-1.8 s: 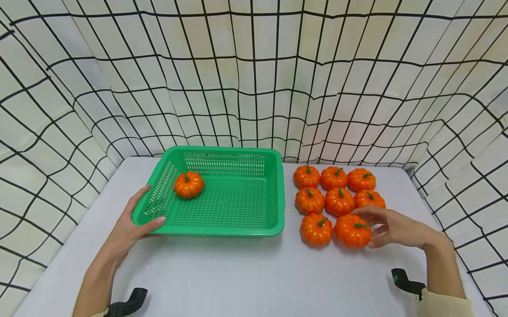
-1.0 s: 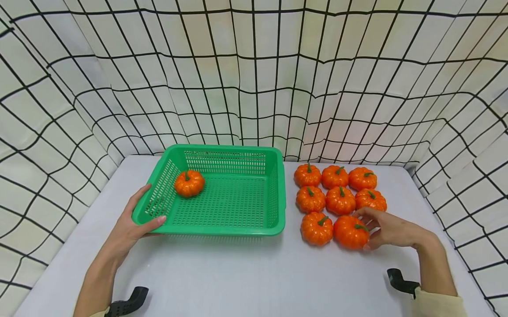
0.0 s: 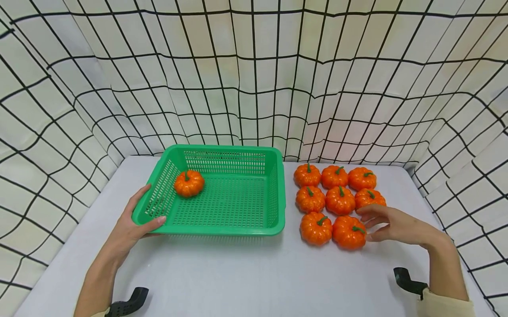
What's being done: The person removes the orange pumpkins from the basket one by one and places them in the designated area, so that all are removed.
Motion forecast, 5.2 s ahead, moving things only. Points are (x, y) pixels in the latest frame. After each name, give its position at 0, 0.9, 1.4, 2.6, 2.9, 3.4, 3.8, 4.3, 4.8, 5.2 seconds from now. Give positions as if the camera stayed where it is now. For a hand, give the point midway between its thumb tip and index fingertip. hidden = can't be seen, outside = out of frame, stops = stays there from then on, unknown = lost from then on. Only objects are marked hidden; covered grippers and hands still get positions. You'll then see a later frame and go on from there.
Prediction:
right hand: (349, 224) (331, 180) (303, 163) (248, 147) (236, 144) (216, 142) (206, 145) (197, 156) (193, 169) (188, 176)

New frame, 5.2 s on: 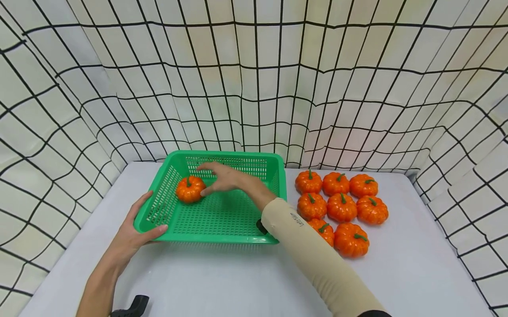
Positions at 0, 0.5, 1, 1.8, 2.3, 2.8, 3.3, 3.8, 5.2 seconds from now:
orange toy pumpkin: (190, 189) (190, 189) (191, 190) (197, 194) (202, 197) (209, 188) (212, 173) (215, 162) (255, 151)
right hand: (190, 182) (186, 188) (182, 188) (188, 196) (193, 195) (201, 186) (202, 172) (207, 161) (249, 149)

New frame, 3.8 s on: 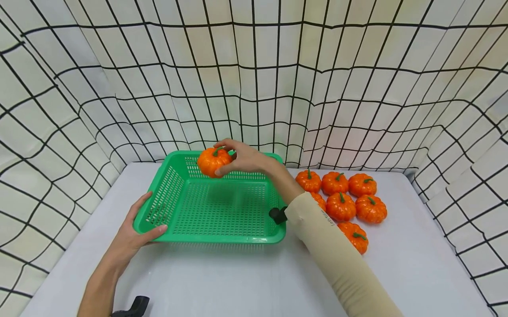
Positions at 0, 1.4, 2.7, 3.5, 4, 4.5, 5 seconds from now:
orange toy pumpkin: (214, 162) (254, 151) (319, 172) (357, 187) (377, 201) (388, 211) (394, 226)
right hand: (206, 161) (248, 148) (313, 170) (351, 186) (373, 197) (384, 207) (388, 222)

